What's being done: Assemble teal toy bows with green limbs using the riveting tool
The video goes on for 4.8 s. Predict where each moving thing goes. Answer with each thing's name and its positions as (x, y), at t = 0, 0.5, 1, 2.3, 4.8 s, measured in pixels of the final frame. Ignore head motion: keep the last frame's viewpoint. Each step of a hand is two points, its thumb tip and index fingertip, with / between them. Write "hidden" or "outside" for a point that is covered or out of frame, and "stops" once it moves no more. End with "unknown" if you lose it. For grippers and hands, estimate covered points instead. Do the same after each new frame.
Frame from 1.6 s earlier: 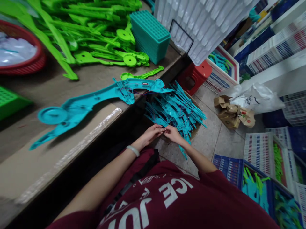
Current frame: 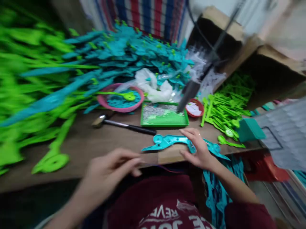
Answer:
right hand: (182, 149)/(180, 131) (185, 132)/(177, 132) (242, 133)/(240, 135) (168, 186)/(163, 172) unknown

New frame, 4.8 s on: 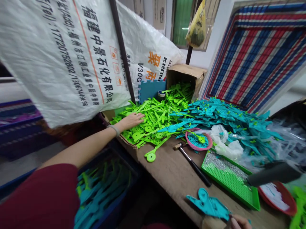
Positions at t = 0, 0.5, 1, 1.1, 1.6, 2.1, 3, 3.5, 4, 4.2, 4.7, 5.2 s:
green bow limb with round hub: hidden hidden hidden (130, 106) (209, 175) (195, 184) (216, 212) (214, 209) (209, 186) (213, 186) (227, 207) (237, 216)
left hand: (142, 122)/(145, 121) (147, 118)/(147, 113) (147, 121)/(147, 116) (137, 109)/(137, 110) (212, 190)/(217, 187) (199, 196)/(213, 206) (210, 221)/(215, 220) (214, 219)/outside (207, 193)/(204, 188) (207, 197)/(210, 193) (225, 215)/(225, 207) (239, 223)/(240, 224)

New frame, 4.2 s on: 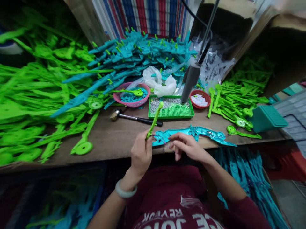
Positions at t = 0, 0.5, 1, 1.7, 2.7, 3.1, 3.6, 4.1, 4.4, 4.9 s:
green bow limb with round hub: (153, 127) (164, 133) (170, 133) (170, 135) (179, 142) (168, 135) (124, 133) (133, 128) (132, 128) (124, 133)
left hand: (149, 138)/(152, 133) (164, 139)/(166, 133) (172, 136)/(176, 135) (170, 141)/(174, 135) (177, 148)/(183, 145) (168, 145)/(169, 143) (134, 136)/(135, 138) (141, 126)/(145, 131) (136, 125)/(144, 130) (139, 128)/(144, 124)
right hand: (171, 143)/(167, 141) (172, 128)/(167, 129) (176, 130)/(176, 135) (175, 135)/(172, 134) (179, 140)/(175, 138) (162, 134)/(165, 134) (164, 130)/(162, 131) (166, 143)/(164, 132) (167, 140)/(167, 139) (154, 135)/(150, 129)

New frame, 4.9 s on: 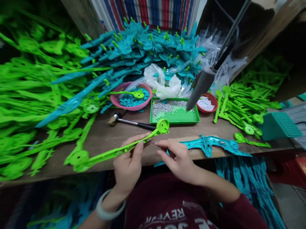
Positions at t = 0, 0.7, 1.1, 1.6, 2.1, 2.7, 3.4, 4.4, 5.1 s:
teal toy bow body with wires: (197, 144) (197, 144) (197, 143) (194, 142) (191, 142) (190, 146) stops
green bow limb with round hub: (124, 149) (138, 145) (147, 140) (149, 139) (149, 143) (145, 143) (140, 142) stops
left hand: (141, 142)/(146, 137) (150, 146)/(154, 145) (154, 140)/(153, 143) (155, 139)/(156, 143) (154, 154)/(157, 148) (156, 147)/(150, 150) (156, 157)/(153, 150) (155, 154)/(155, 151) (156, 156)/(154, 154)
right hand: (158, 151)/(154, 145) (172, 147)/(172, 152) (178, 147)/(179, 151) (177, 148)/(178, 151) (172, 158)/(170, 158) (168, 148)/(170, 150) (164, 147)/(167, 151) (163, 152)/(163, 154) (167, 146)/(165, 148)

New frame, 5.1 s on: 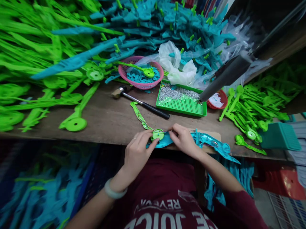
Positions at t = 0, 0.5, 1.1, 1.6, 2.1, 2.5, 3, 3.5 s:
teal toy bow body with wires: (191, 137) (192, 138) (195, 135) (195, 135) (190, 136) (185, 134) (182, 136) (183, 136)
green bow limb with round hub: (143, 122) (144, 122) (145, 122) (144, 120) (139, 123) (133, 122) (133, 120) (132, 119)
left hand: (157, 139)/(155, 137) (157, 138)/(156, 139) (162, 137)/(159, 136) (164, 135)/(160, 133) (154, 140)/(155, 139) (148, 139)/(151, 136) (151, 140)/(156, 137) (156, 145)/(157, 139)
right hand: (170, 132)/(167, 134) (164, 137)/(160, 140) (171, 137)/(167, 137) (172, 134)/(169, 137) (166, 139)/(164, 139) (164, 135)/(159, 137) (165, 132)/(158, 138) (166, 133)/(159, 134)

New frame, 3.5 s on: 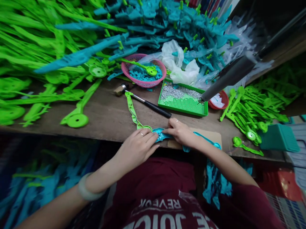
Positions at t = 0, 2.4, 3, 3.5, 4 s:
green bow limb with round hub: (134, 116) (133, 118) (134, 120) (138, 124) (137, 124)
translucent plastic blade insert: hidden (229, 145) (114, 123) (131, 124) (133, 127)
left hand: (158, 143)/(158, 137) (170, 151)/(178, 141) (126, 130)/(123, 130) (138, 128)/(136, 130) (136, 118)/(121, 123)
right hand: (167, 131)/(160, 133) (199, 168)/(199, 157) (142, 150)/(137, 123) (147, 154)/(145, 128) (149, 154)/(141, 135)

